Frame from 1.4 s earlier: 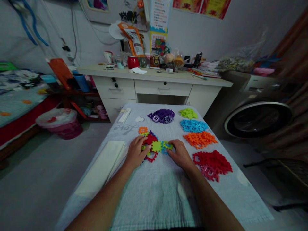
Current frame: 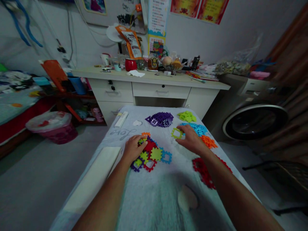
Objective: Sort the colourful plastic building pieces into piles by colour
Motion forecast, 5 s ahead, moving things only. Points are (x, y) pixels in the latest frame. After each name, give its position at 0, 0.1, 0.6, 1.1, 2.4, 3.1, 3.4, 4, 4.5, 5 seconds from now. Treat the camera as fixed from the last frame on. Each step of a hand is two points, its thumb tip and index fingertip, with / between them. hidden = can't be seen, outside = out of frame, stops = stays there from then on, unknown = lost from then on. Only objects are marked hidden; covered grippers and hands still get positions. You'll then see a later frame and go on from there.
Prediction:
green square frame piece: (177, 133) (182, 126) (188, 117) (186, 115) hidden hidden hidden hidden hidden hidden
orange building piece: (145, 135) (145, 135) (145, 135) (145, 135) (148, 132) (201, 138) hidden hidden hidden hidden
blue square frame piece: (166, 157) (166, 157) (166, 157) (166, 157) (166, 157) (166, 157) (166, 157) (166, 157) (169, 155) (177, 138)
right hand: (178, 139)/(176, 129) (181, 131)/(181, 123) (189, 118)/(191, 116) (190, 116)/(189, 114) (152, 133)/(152, 131) (201, 137)/(200, 136) (202, 137)/(199, 138) (177, 146)/(175, 142) (170, 160)/(166, 153) (181, 138)/(181, 144)

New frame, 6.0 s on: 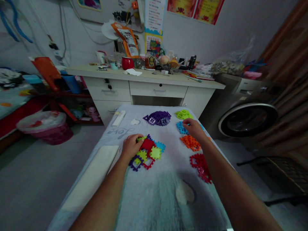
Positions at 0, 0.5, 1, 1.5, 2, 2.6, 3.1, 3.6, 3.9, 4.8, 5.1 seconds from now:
solid green square piece: (155, 153) (156, 152) (171, 130) (178, 115) (177, 115) hidden hidden hidden hidden hidden hidden
right hand: (183, 126)/(182, 125) (157, 159)/(154, 148) (173, 129)/(172, 131) (182, 116)/(181, 113) (181, 116)/(179, 113) (175, 116)/(172, 115) (151, 153)/(149, 143) (153, 151)/(152, 150) (158, 146)/(156, 146) unknown

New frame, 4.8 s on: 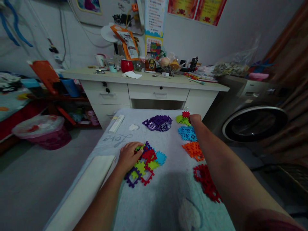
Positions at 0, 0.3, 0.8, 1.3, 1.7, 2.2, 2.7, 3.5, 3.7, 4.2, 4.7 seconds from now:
solid red square piece: hidden hidden (184, 117) (184, 117) (184, 117) (184, 115) (188, 113) (213, 180) hidden hidden hidden

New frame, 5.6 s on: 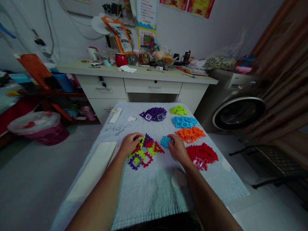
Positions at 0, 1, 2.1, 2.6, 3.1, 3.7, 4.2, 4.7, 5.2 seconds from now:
solid blue square piece: (166, 142) (191, 119) hidden hidden hidden hidden hidden hidden hidden
red triangle frame piece: (158, 149) (158, 149) (159, 145) (180, 142) (186, 151) hidden hidden hidden hidden
solid green square piece: (152, 151) (152, 151) (152, 151) (152, 151) (152, 151) (152, 151) (159, 147) (162, 143) (165, 140)
right hand: (170, 143)/(167, 137) (193, 118)/(191, 116) (158, 149)/(156, 140) (184, 147)/(176, 139) (184, 156)/(183, 147) (160, 155)/(160, 145) (159, 149)/(158, 151) (162, 147)/(164, 137) (165, 144)/(165, 136)

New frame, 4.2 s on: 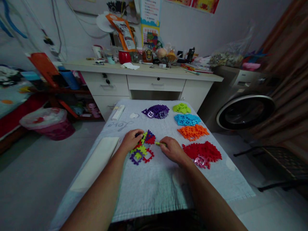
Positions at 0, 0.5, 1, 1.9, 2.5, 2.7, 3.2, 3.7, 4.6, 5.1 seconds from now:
solid green square piece: (160, 144) (164, 140) (166, 136) (182, 107) hidden hidden hidden hidden hidden hidden
purple triangle piece: (150, 135) (150, 135) (150, 135) (150, 135) (150, 135) (150, 135) (153, 133) (157, 122) (155, 121) (157, 117)
right hand: (161, 145)/(160, 147) (164, 144)/(166, 134) (167, 140)/(167, 133) (183, 106)/(185, 105) (180, 107)/(178, 105) (158, 127)/(156, 125) (154, 137)/(148, 134) (156, 124)/(154, 122) (157, 125)/(157, 120) (159, 121)/(157, 118)

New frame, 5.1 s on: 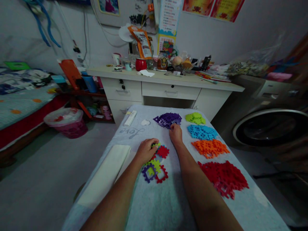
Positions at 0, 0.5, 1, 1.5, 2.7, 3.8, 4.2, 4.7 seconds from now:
small solid red piece: (163, 152) (163, 152) (163, 152) (170, 152) (201, 168) stops
small blue building piece: hidden hidden hidden (162, 150) (165, 151) (210, 130) hidden hidden
left hand: (156, 147)/(160, 143) (152, 142)/(155, 138) (151, 143)/(154, 140) (156, 148)/(158, 145) (153, 146)/(155, 144) (154, 146)/(156, 144) (150, 143)/(154, 142) (149, 142)/(152, 141)
right hand: (172, 131)/(170, 128) (170, 132)/(167, 130) (164, 153)/(163, 146) (171, 151)/(169, 148) (165, 159)/(166, 150) (213, 130)/(213, 130) (189, 132)/(187, 131) (161, 153)/(157, 148)

